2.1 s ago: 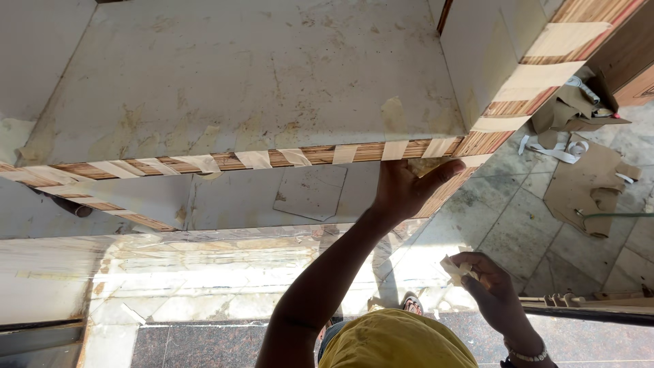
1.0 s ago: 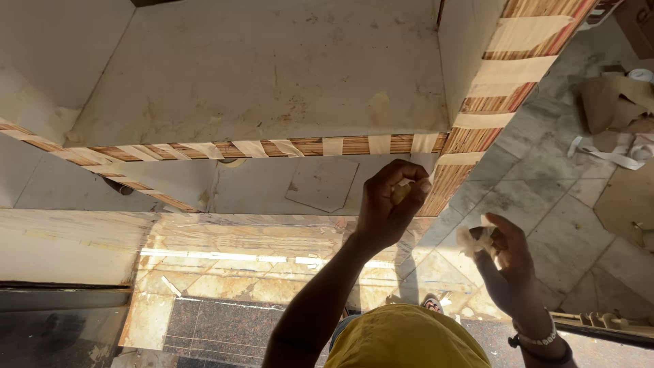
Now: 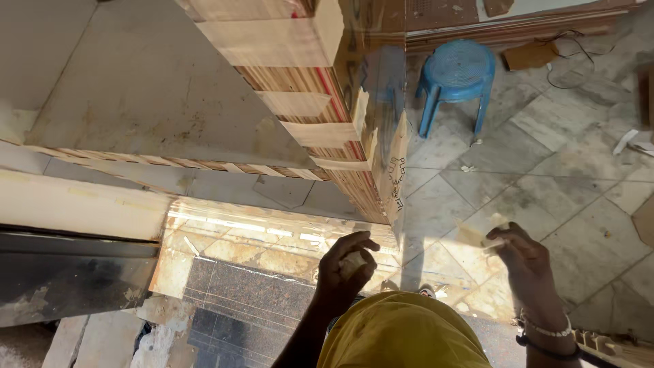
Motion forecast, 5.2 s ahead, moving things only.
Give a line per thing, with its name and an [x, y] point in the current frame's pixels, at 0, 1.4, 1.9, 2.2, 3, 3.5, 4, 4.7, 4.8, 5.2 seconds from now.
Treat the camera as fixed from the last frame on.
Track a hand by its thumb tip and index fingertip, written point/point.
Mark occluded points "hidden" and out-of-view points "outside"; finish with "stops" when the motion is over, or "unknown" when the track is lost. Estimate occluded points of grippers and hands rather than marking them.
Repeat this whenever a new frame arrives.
crumpled masking tape wad: [484, 235] [396, 267] [450, 230] [451, 170] [424, 132] [432, 118] [339, 246] [472, 288] [483, 298] [418, 283]
masking tape strip: [342, 164] [342, 164] [342, 164] [342, 164] [342, 164] [379, 139] [442, 210] [480, 253] [502, 263] [398, 247]
left hand: [371, 266]/[370, 238] [411, 265]/[398, 258] [429, 261]/[409, 212] [376, 195]/[336, 179] [341, 112]/[285, 30] [377, 116]/[343, 33] [373, 133]/[337, 11] [417, 100]/outside [428, 101]/[406, 17] [423, 114]/[411, 6]
right hand: [495, 242]/[488, 236] [448, 292]/[415, 257] [438, 239]/[424, 220] [455, 153]/[455, 152] [416, 103]/[425, 85] [416, 116]/[423, 108] [326, 216]/[322, 210] [477, 262]/[474, 269] [495, 274]/[486, 275] [419, 264]/[422, 270]

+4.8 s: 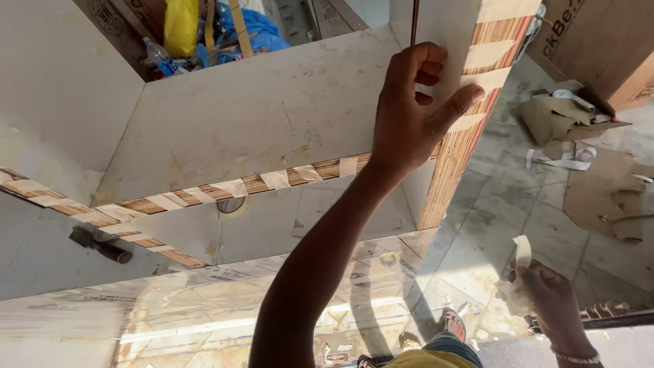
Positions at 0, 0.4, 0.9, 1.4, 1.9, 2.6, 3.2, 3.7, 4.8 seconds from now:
crumpled masking tape wad: [516, 296] [462, 294] [453, 285] [492, 281] [517, 200] [454, 297] [419, 312] [371, 230] [382, 224]
masking tape strip: [522, 251] [438, 259] [423, 264] [471, 263] hidden hidden hidden hidden hidden
masking tape strip: [487, 80] [487, 80] [481, 55] [511, 103] [511, 157] hidden hidden hidden hidden
left hand: [477, 96]/[441, 55] [481, 101]/[444, 48] [444, 84]/[435, 65] [501, 155]/[490, 154] [561, 268]/[549, 253] [438, 292]/[448, 289] [419, 287]/[421, 288] [367, 221]/[372, 221] [383, 214]/[384, 213]
right hand: [516, 270]/[508, 274] [456, 275]/[460, 281] [443, 268]/[442, 271] [487, 260]/[486, 270] [544, 199]/[515, 193] [466, 261]/[462, 277] [430, 320]/[418, 290] [475, 257]/[463, 224] [540, 93]/[549, 76]

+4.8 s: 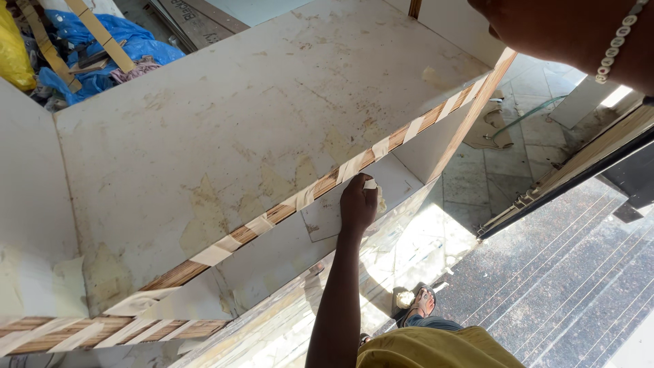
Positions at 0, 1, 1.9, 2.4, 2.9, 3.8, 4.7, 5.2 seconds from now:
crumpled masking tape wad: [375, 194] [366, 194] [458, 202] [499, 174] [515, 133] [507, 150] [477, 172] [468, 197]
left hand: [373, 184]/[372, 183] [359, 176]/[361, 178] [486, 224]/[456, 206] [457, 7]/[445, 7] [489, 73]/[474, 74] [514, 152]/[502, 152] [516, 187]/[492, 179] [380, 85]/[368, 78]

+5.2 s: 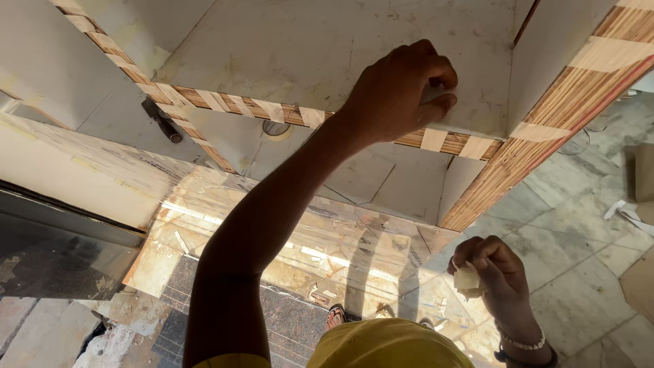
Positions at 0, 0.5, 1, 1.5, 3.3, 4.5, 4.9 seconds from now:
crumpled masking tape wad: [468, 281] [459, 282] [452, 230] [436, 288] hidden hidden [425, 269]
masking tape strip: [433, 139] [437, 145] [439, 168] hidden hidden hidden hidden
masking tape strip: [475, 147] [475, 147] [475, 147] hidden hidden hidden [403, 232]
left hand: [447, 101]/[440, 87] [435, 169]/[427, 164] [433, 229]/[428, 220] [498, 174]/[508, 102] [453, 122]/[445, 107] [462, 196]/[461, 174] [409, 269]/[408, 264]
right hand: [479, 260]/[479, 265] [466, 259]/[456, 233] [459, 198]/[444, 180] [439, 261]/[431, 261] [405, 132]/[392, 129] [417, 208]/[405, 200] [431, 239]/[416, 228]

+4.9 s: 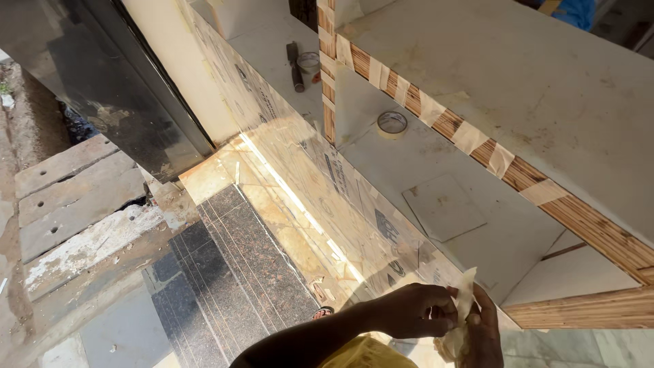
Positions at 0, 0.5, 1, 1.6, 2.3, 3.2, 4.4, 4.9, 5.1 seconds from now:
crumpled masking tape wad: [454, 337] [461, 356] [454, 365] hidden hidden [418, 301] [408, 275] hidden hidden
masking tape strip: [500, 160] [500, 160] [499, 160] [498, 160] [477, 180] hidden hidden hidden hidden
left hand: [447, 328]/[447, 322] [456, 223]/[461, 193] [497, 188]/[517, 143] [514, 142]/[511, 136] [451, 216]/[450, 214] [468, 164]/[477, 106] [466, 117]/[467, 112] unknown
right hand: [477, 315]/[466, 294] [475, 334]/[483, 307] [467, 344]/[476, 319] [455, 314]/[466, 289] [484, 179]/[495, 166] [434, 286]/[436, 265] [426, 258]/[423, 241] unknown

